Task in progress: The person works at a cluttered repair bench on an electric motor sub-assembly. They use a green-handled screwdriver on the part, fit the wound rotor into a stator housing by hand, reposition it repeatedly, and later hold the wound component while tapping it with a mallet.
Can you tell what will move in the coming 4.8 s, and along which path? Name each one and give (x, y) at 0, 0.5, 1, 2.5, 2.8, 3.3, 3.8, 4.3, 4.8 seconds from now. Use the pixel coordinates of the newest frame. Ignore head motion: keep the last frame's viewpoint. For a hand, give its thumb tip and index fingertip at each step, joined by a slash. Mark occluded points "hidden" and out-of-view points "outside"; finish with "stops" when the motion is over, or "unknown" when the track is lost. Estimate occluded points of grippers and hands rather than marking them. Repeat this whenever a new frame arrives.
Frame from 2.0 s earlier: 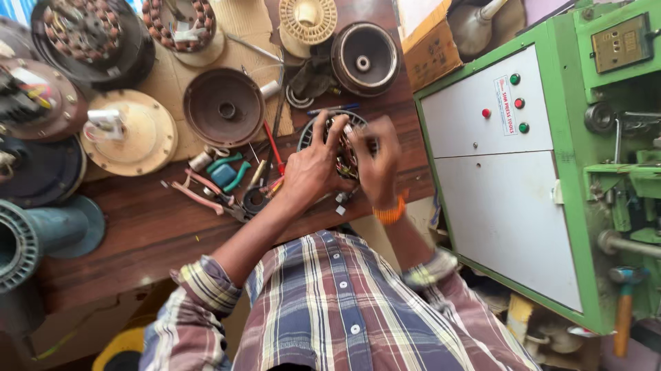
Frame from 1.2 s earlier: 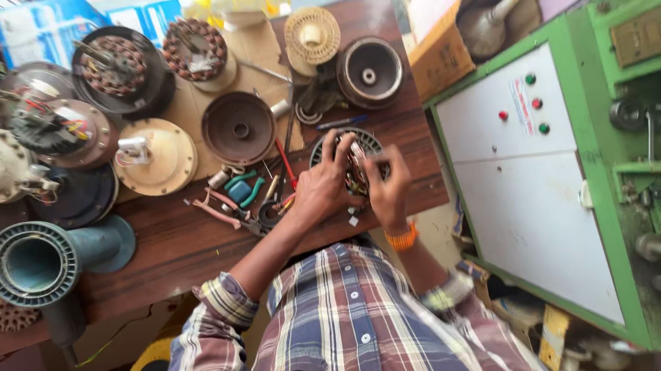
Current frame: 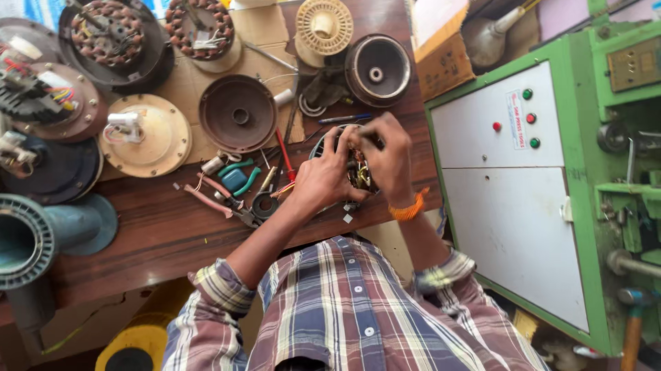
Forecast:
copper-wound motor core with wires: (357, 165) (367, 160) (372, 156) (370, 142) (367, 146) (358, 143) (354, 145) (356, 145) (357, 141)
small folded piece of sandpaper: (370, 138) (391, 178) (388, 156) (391, 154) (375, 122) (376, 151) (371, 127) (374, 125) (385, 154)
left hand: (363, 201)/(351, 127) (371, 196)/(360, 122) (376, 192)/(362, 118) (375, 179)/(357, 106) (373, 181)/(356, 107) (366, 177)/(347, 104) stops
right hand: (357, 149)/(364, 148) (379, 150)/(390, 151) (377, 145)/(383, 147) (378, 134)/(384, 132) (365, 134)/(371, 130) (363, 129)/(369, 127) (358, 129)/(366, 128) (362, 129)/(371, 128) (371, 129)/(382, 132)

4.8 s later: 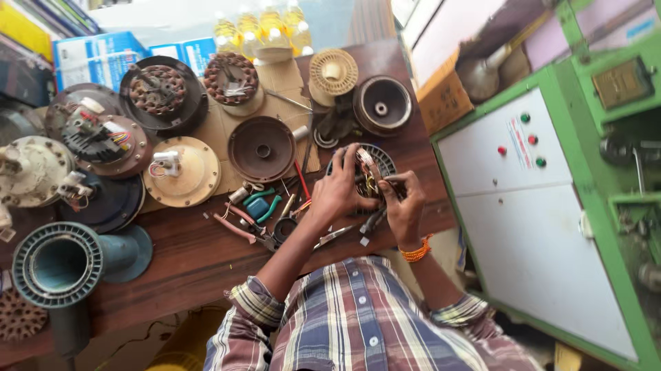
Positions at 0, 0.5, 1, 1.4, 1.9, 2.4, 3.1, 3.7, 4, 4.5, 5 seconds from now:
copper-wound motor core with wires: (367, 175) (369, 173) (373, 173) (371, 171) (377, 172) (368, 182) (361, 183) (352, 185) (348, 186) (353, 185) (364, 189)
small folded piece of sandpaper: (393, 185) (389, 172) (380, 162) (386, 171) (424, 178) (418, 193) (408, 199) (405, 194) (396, 200) (394, 192) (372, 165)
left hand: (376, 206)/(352, 143) (380, 203)/(355, 142) (384, 203)/(358, 139) (383, 204)/(357, 137) (388, 207)/(364, 136) (377, 214)/(369, 159) (377, 215)/(347, 152) (368, 214)/(336, 156) (365, 221)/(332, 157) (369, 217)/(332, 156) (377, 213)/(347, 157)
right hand: (378, 163)/(388, 165) (373, 164)/(379, 162) (376, 168)/(379, 166) (373, 171)/(380, 170) (436, 164)/(436, 161) (420, 171)/(413, 160) (408, 181)/(405, 170) (406, 182)/(405, 173) (394, 186)/(386, 172) (392, 185)/(392, 181) (360, 171)/(369, 168)

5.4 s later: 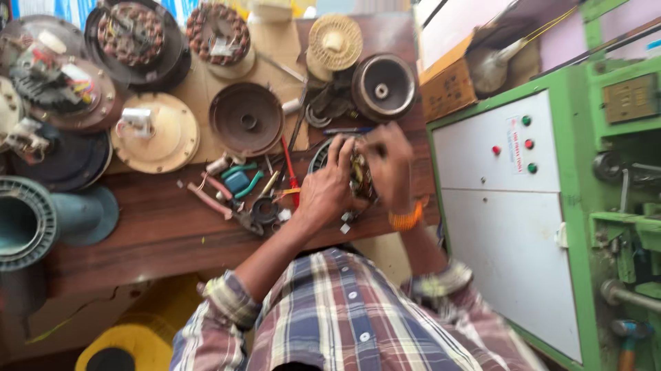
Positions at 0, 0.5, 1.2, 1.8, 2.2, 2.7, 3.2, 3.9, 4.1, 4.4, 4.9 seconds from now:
copper-wound motor core with wires: (358, 170) (365, 171) (374, 167) (373, 154) (361, 153) (353, 158) (351, 161) (343, 163) (340, 165) (337, 165) (346, 155)
small folded piece of sandpaper: (372, 148) (388, 186) (389, 142) (395, 151) (378, 156) (363, 131) (365, 138) (360, 152) (361, 161) (350, 138) (372, 166)
left hand: (366, 207)/(349, 141) (364, 209)/(351, 138) (378, 201)/(362, 131) (379, 189)/(358, 117) (367, 188)/(348, 116) (360, 190)/(340, 120) (355, 193)/(340, 124) (350, 198)/(334, 125) (348, 200)/(332, 129) (345, 202)/(325, 129) (351, 189)/(336, 123)
right hand: (361, 147)/(369, 147) (375, 158)/(383, 160) (373, 142)/(379, 142) (378, 137)/(385, 138) (368, 142)/(373, 141) (352, 140)/(358, 139) (351, 150)/(358, 151) (353, 147)/(359, 145) (350, 151)/(357, 152) (340, 148)/(348, 146) (358, 161)/(367, 161)

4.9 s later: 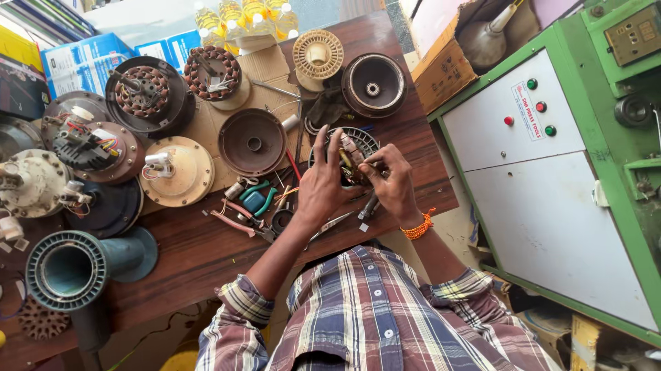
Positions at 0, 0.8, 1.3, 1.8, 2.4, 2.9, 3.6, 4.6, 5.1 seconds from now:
copper-wound motor core with wires: (350, 161) (352, 174) (352, 167) (357, 166) (346, 168) (352, 163) (361, 164) (362, 165) (366, 174)
small folded piece of sandpaper: (376, 166) (375, 184) (370, 164) (355, 137) (369, 181) (363, 158) (382, 177) (369, 140) (379, 163)
left hand: (362, 192)/(334, 132) (365, 204)/(338, 137) (362, 198)/(337, 133) (370, 198)/(336, 134) (357, 203)/(330, 135) (362, 193)/(337, 131) (370, 196)/(345, 133) (371, 197)/(345, 130) (374, 206)/(351, 139)
right hand: (361, 164)/(371, 162) (359, 158)/(366, 159) (356, 158)/(364, 158) (347, 154)/(352, 151) (352, 159)/(361, 160) (351, 157)/(361, 154) (365, 155)/(373, 156) (360, 153)/(366, 151) (367, 160)/(373, 160)

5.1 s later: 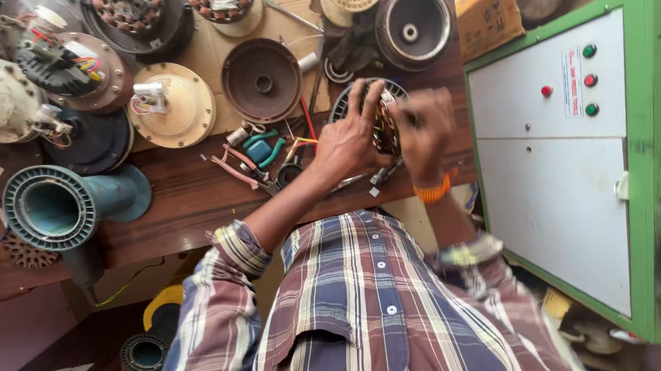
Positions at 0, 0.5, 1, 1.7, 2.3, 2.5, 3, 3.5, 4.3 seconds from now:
copper-wound motor core with wires: (385, 126) (382, 122) (375, 114) (381, 118) (389, 125) (390, 119) (391, 123) (398, 128) (404, 133)
small folded piece of sandpaper: (405, 115) (405, 145) (403, 127) (400, 143) (401, 126) (402, 132) (405, 101) (416, 115) (422, 139)
left hand: (388, 162)/(375, 82) (385, 160)/(370, 79) (381, 154)/(360, 73) (384, 159)/(369, 76) (387, 164)/(383, 80) (390, 165)/(384, 76) (385, 165)/(388, 80) (393, 176)/(394, 85) (395, 179)/(403, 92)
right hand: (391, 110)/(399, 111) (392, 115)/(400, 121) (390, 106)/(398, 110) (389, 120)/(398, 122) (389, 136)/(395, 132) (391, 128)/(398, 127) (395, 116)/(401, 110) (400, 131)/(404, 125) (407, 129)/(416, 123)

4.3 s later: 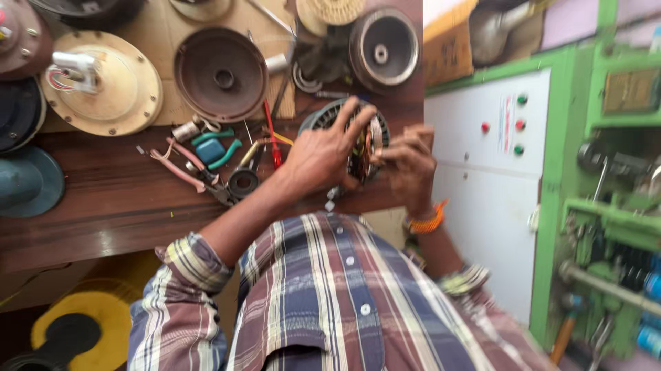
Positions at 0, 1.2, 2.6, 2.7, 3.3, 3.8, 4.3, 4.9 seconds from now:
copper-wound motor core with wires: (365, 146) (347, 127) (339, 129) (340, 131) (335, 136) (346, 140) (354, 144) (353, 153)
small folded piece of sandpaper: (382, 156) (408, 138) (373, 172) (382, 166) (370, 164) (382, 153) (379, 158) (367, 123)
left hand: (351, 189)/(368, 106) (343, 169)/(355, 81) (341, 171)/(341, 92) (336, 173)/(341, 96) (341, 180)/(324, 94) (357, 180)/(334, 96) (357, 179)/(349, 104) (355, 184)/(343, 109)
right hand: (369, 143)/(379, 139) (425, 132)/(426, 123) (381, 167)/(379, 152) (392, 168)/(388, 150) (377, 162)/(379, 159) (374, 160)/(380, 147) (369, 130)/(380, 130) (355, 133)/(364, 128)

